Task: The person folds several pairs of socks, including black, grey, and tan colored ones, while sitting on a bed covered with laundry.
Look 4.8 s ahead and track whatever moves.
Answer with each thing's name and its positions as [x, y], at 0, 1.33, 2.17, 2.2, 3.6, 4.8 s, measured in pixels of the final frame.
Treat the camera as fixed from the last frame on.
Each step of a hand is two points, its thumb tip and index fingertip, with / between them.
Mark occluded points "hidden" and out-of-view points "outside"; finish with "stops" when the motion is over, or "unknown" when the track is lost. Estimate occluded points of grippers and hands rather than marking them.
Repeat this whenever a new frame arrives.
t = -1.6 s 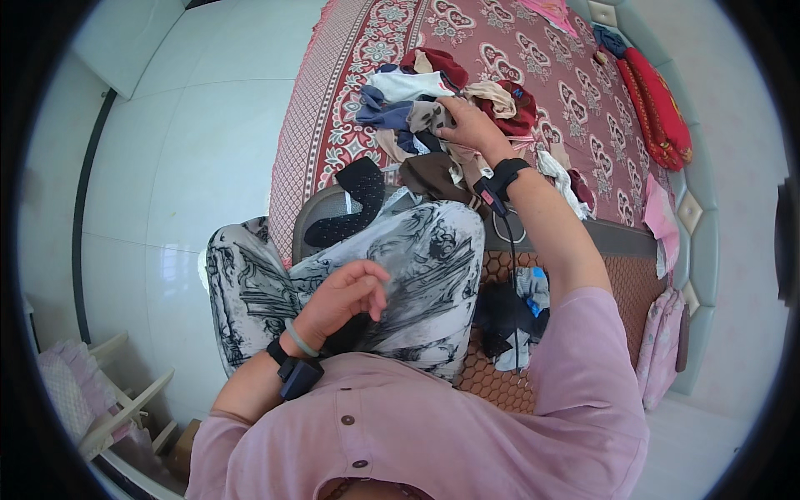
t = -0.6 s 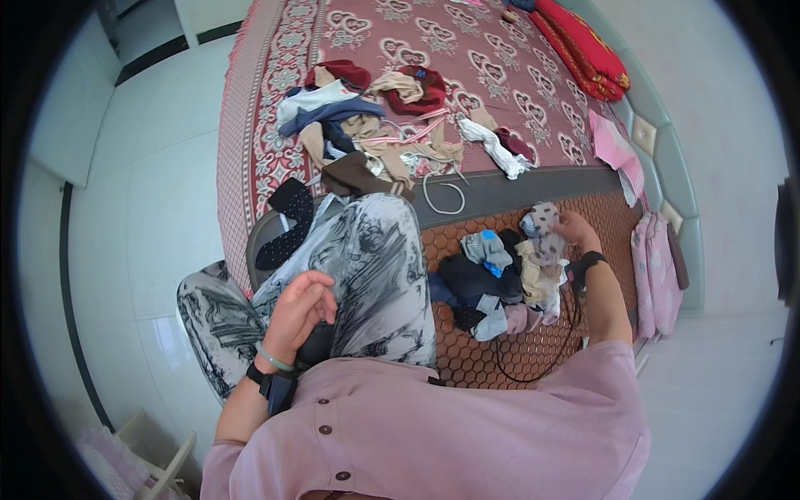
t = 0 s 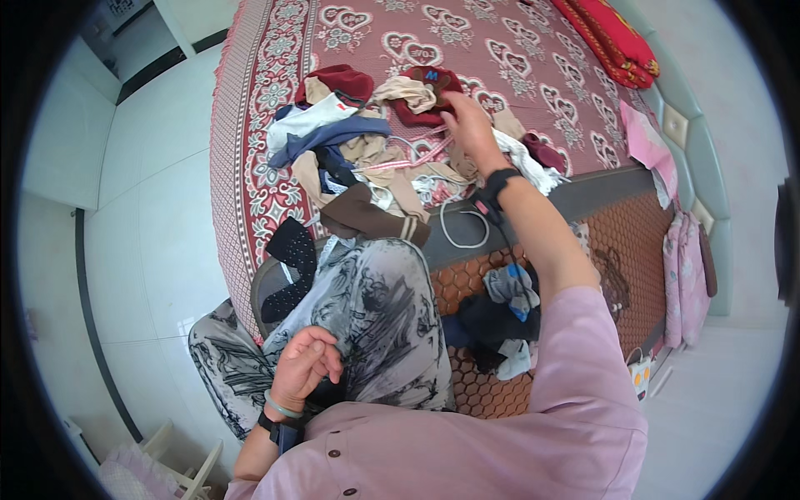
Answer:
tan knit sock: [506, 122] [495, 127] [468, 136] [468, 137] [467, 161] [467, 161]
white shoelaces: [461, 220] [461, 220] [461, 220] [461, 220] [467, 187] [467, 177]
right hand: [447, 114]/[450, 100] [493, 131]/[499, 125] [503, 135]/[489, 133] [503, 138]/[490, 134] [655, 134]/[641, 122] [489, 180]/[490, 171]

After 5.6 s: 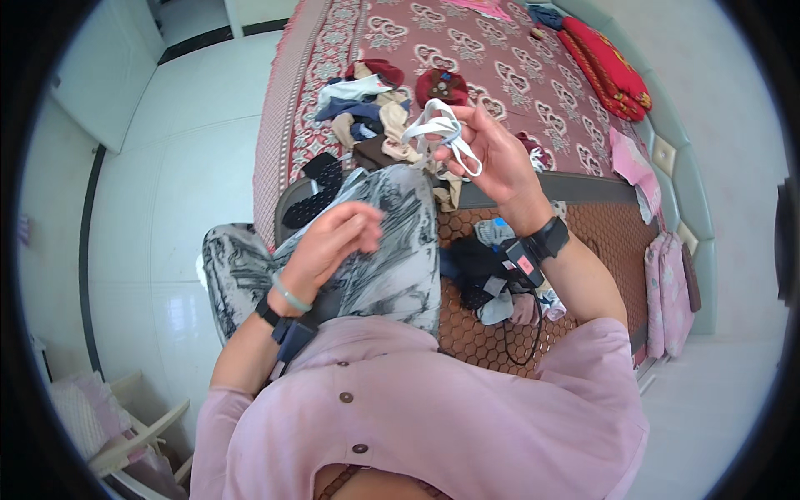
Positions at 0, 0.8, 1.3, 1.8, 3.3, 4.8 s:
white shoelaces: [440, 134] [329, 218] [345, 220] [371, 231] [269, 257] [345, 237]
left hand: [362, 218]/[378, 215] [250, 201]/[260, 207] [225, 210]/[232, 203] [380, 259]/[391, 246] [216, 247]/[240, 258] [200, 255]/[205, 251]
right hand: [479, 110]/[441, 111] [419, 228]/[414, 228] [449, 217]/[444, 223] [395, 253]/[394, 258] [474, 166]/[470, 154] [431, 200]/[432, 216]

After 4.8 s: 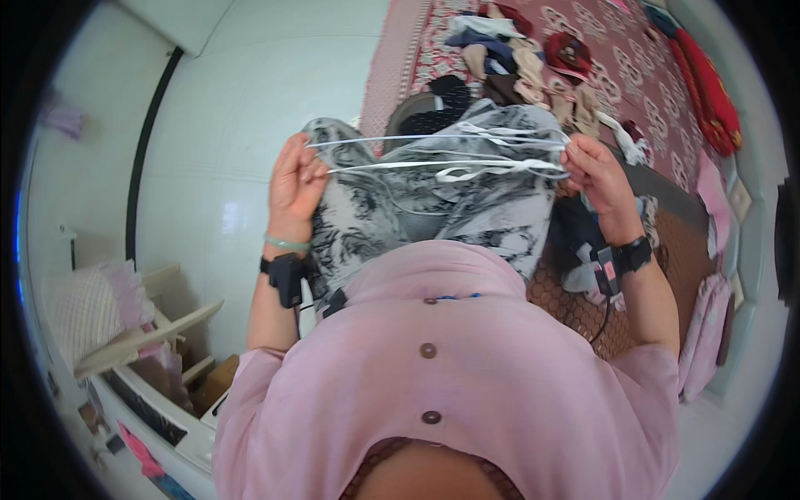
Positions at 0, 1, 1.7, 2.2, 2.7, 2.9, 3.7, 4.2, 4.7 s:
white shoelaces: [475, 155] [603, 89] [687, 169] [669, 340] [664, 324] [655, 303] stops
white sock: [624, 137] [624, 137] [624, 137] [624, 137] [624, 137] [624, 137] [612, 129] [612, 172] [605, 180]
left hand: [298, 141]/[305, 138] [415, 88]/[428, 80] [433, 120]/[443, 118] [434, 134]/[443, 133] [430, 138]/[438, 138] [426, 137]/[434, 137] stops
right hand: [572, 143]/[567, 159] [653, 79]/[636, 76] [753, 176]/[741, 173] [697, 337]/[690, 346] [696, 324]/[698, 325] [680, 268]/[685, 266] [610, 148]/[621, 137] [615, 206]/[612, 191] [634, 151]/[642, 136]

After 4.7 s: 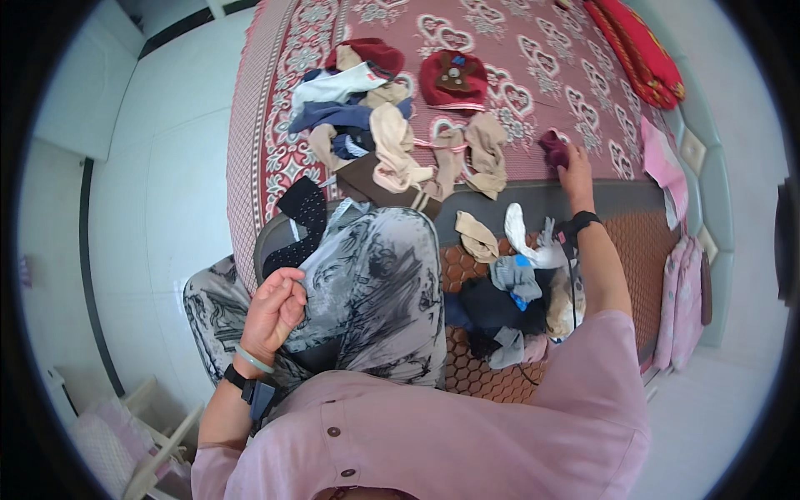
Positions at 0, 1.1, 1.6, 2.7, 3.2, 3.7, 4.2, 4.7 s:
tan knit sock: [486, 154] [486, 154] [486, 154] [482, 145] [333, 281] [311, 286] [336, 302] [340, 292]
maroon sock: [554, 149] [556, 259] [567, 242] stops
left hand: [286, 277]/[299, 275] [291, 272]/[303, 269] [290, 272]/[302, 268] [289, 274]/[301, 270] [299, 307]/[293, 265] [239, 294]/[241, 276] [264, 293]/[270, 286] [259, 293]/[262, 281]
right hand: [561, 167]/[567, 146] [565, 281]/[560, 258] [500, 198]/[499, 177] [495, 136]/[491, 134] [389, 230]/[347, 225] [404, 254]/[399, 238] [425, 292]/[413, 286] [439, 278]/[438, 275]

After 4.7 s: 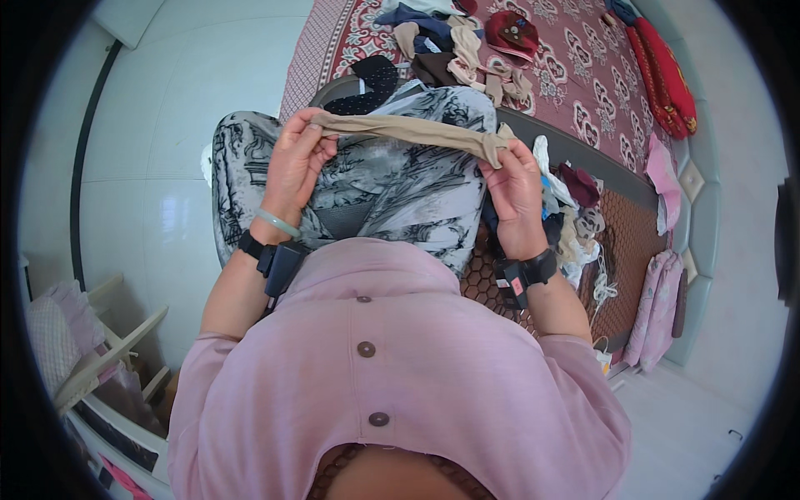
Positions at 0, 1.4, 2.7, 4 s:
tan knit sock: [412, 130] [362, 149] [333, 149] [344, 150]
left hand: [319, 122]/[326, 113] [346, 150]/[349, 134] [326, 139]/[312, 124] [335, 143]/[345, 126]
right hand: [498, 146]/[499, 143] [384, 140]/[380, 122] [325, 165]/[318, 137] [354, 146]/[341, 119]

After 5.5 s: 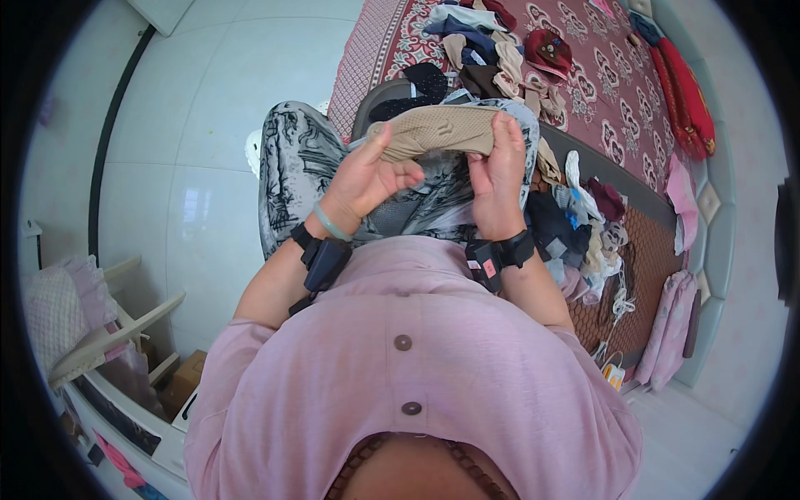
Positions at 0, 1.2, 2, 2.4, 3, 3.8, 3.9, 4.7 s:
tan knit sock: [438, 130] [459, 163] [455, 158] [414, 144] stops
beige sheer sock: [542, 99] [537, 102] [519, 66] [437, 171] [447, 160] [414, 140] [415, 138] [418, 128]
left hand: [381, 125]/[411, 128] [402, 142]/[414, 140] [385, 131]/[381, 119] [375, 135]/[383, 144] [407, 177]/[400, 165] [389, 138]/[394, 126] [388, 136]/[393, 123] [396, 143]/[396, 130]
right hand: [502, 114]/[491, 115] [549, 106]/[551, 107] [513, 121]/[511, 110] [475, 179]/[467, 173] [492, 133]/[495, 118] [467, 112]/[470, 97] [440, 146]/[442, 129] [421, 152]/[412, 151]

